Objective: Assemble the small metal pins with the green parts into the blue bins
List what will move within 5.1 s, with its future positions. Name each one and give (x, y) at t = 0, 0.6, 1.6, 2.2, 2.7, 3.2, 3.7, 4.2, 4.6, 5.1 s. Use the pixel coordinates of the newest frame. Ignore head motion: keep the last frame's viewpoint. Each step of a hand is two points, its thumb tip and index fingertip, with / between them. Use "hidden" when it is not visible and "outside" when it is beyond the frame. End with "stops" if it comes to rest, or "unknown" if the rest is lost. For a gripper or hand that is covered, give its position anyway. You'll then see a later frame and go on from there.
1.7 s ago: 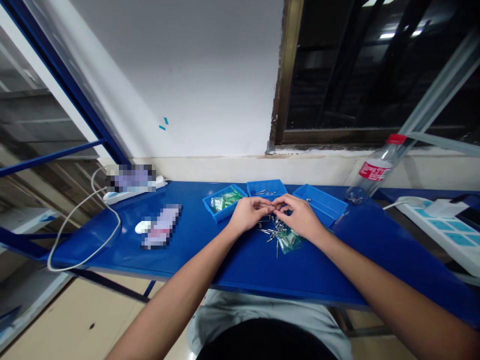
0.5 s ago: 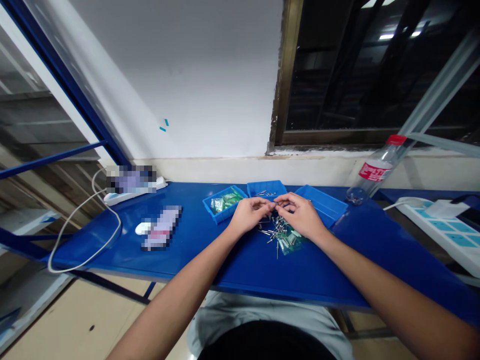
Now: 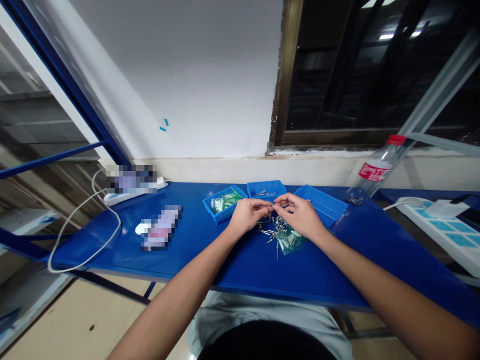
left hand: (273, 210)/(274, 207) (272, 209)/(270, 201) (274, 219)/(279, 213) (291, 225)/(296, 222) (283, 214)/(289, 210) (271, 201)/(270, 196) (273, 204)/(268, 189) (271, 203)/(276, 198) (275, 202)/(270, 195) (274, 203)/(273, 198)
right hand: (275, 207)/(275, 204) (276, 209)/(273, 203) (302, 194)/(302, 195) (298, 196)/(299, 198) (296, 192)/(293, 189) (276, 207)/(278, 198) (278, 201)/(281, 193) (286, 193)/(280, 200) (280, 200)/(282, 197) (281, 199)/(284, 190)

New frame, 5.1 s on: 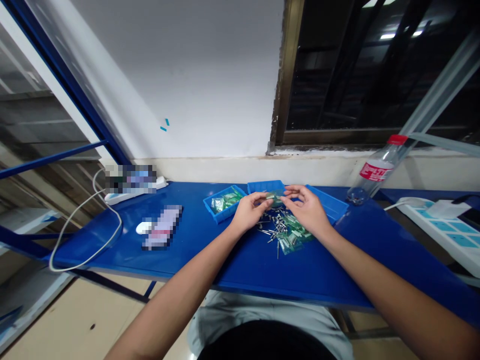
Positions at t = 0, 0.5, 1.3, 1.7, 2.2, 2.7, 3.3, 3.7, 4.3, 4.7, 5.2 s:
small clear bag with green parts: (275, 200) (279, 202) (276, 197) (278, 201) (272, 201) (242, 189) (239, 196) (234, 198) (226, 201) stops
left hand: (274, 202)/(274, 197) (282, 213)/(280, 202) (271, 200)/(271, 198) (281, 210)/(281, 201) (278, 206)/(274, 199) (245, 190)/(248, 181) (244, 194)/(243, 189) (242, 194)/(237, 200) (278, 207)/(280, 207) (274, 207)/(275, 203) (273, 208)/(273, 198)
right hand: (281, 199)/(285, 190) (282, 198)/(283, 197) (284, 199)/(285, 193) (287, 201)/(281, 204) (280, 202)/(282, 193) (281, 199)/(281, 195) (273, 218)/(267, 216) (273, 220)/(269, 221) (280, 206)/(277, 202) (278, 206)/(275, 202) (278, 209)/(274, 204)

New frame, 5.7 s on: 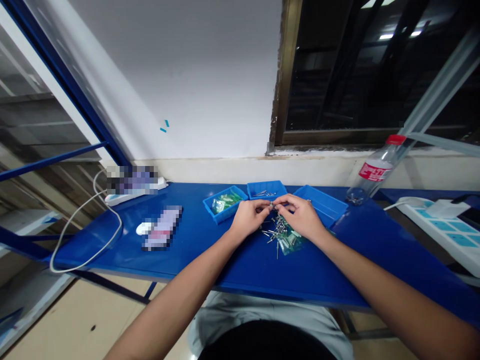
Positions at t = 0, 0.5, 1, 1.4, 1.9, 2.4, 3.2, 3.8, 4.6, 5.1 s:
left hand: (271, 209)/(274, 206) (271, 208)/(273, 199) (273, 208)/(274, 206) (270, 209)/(273, 200) (273, 207)/(272, 200) (271, 210)/(274, 207) (269, 207)/(270, 206) (282, 222)/(285, 222) (272, 206)/(272, 201) (276, 214)/(281, 201)
right hand: (277, 207)/(274, 205) (276, 209)/(273, 204) (277, 207)/(274, 205) (277, 208)/(275, 204) (278, 207)/(274, 205) (277, 207)/(274, 204) (285, 201)/(279, 198) (301, 195)/(305, 201) (277, 204)/(278, 192) (282, 201)/(281, 192)

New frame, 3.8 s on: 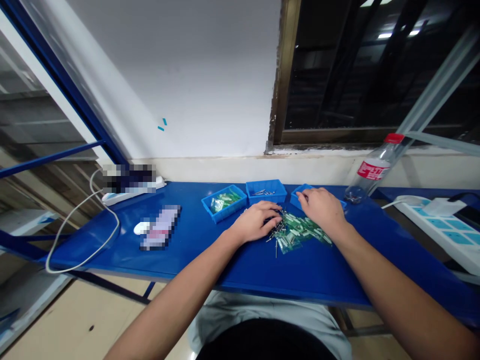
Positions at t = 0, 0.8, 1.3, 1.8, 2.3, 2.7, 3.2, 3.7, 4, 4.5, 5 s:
left hand: (280, 221)/(284, 221) (271, 205)/(270, 200) (275, 213)/(280, 200) (271, 202)/(269, 195) (277, 208)/(275, 195) (271, 204)/(269, 193) (274, 204)/(269, 197) (272, 206)/(268, 191) (272, 204)/(267, 204) (269, 205)/(269, 202) (272, 204)/(268, 199)
right hand: (300, 194)/(304, 200) (276, 203)/(277, 191) (281, 200)/(280, 191) (277, 204)/(278, 198) (275, 208)/(276, 198) (276, 204)/(279, 197) (276, 206)/(279, 201) (276, 204)/(276, 198) (278, 201)/(281, 198) (276, 204)/(278, 195) (279, 200)/(283, 196)

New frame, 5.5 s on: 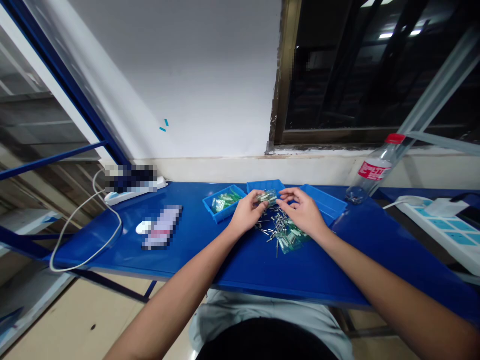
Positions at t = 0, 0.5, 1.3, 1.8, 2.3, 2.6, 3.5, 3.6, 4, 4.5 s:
small clear bag with green parts: (268, 198) (273, 201) (245, 186) hidden hidden hidden (225, 201) stops
left hand: (270, 203)/(269, 197) (267, 201)/(271, 200) (246, 192)/(249, 180) (246, 196)/(243, 199) (250, 199)/(242, 200) (252, 200)/(242, 188) (270, 206)/(273, 207) (271, 205)/(274, 204) (274, 206)/(276, 202) (272, 211)/(272, 199)
right hand: (279, 202)/(280, 196) (281, 201)/(280, 200) (283, 200)/(279, 202) (281, 207)/(275, 210) (279, 208)/(274, 210) (268, 225)/(263, 216) (275, 211)/(272, 210) (276, 208)/(274, 207) stops

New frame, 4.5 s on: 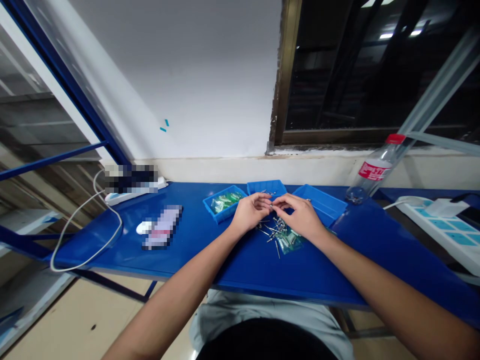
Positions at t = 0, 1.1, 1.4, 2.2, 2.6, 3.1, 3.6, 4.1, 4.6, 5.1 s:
left hand: (272, 211)/(272, 199) (272, 210)/(273, 207) (271, 210)/(272, 201) (269, 210)/(272, 207) (273, 206)/(273, 207) (272, 210)/(273, 208) (271, 207)/(271, 199) (283, 226)/(284, 216) (274, 222)/(281, 219) (269, 206)/(273, 199)
right hand: (277, 207)/(274, 206) (276, 206)/(274, 204) (276, 209)/(272, 204) (276, 207)/(275, 206) (278, 208)/(273, 205) (275, 207)/(274, 205) (275, 207)/(275, 201) (295, 195)/(291, 193) (300, 195)/(301, 198) (282, 203)/(278, 202)

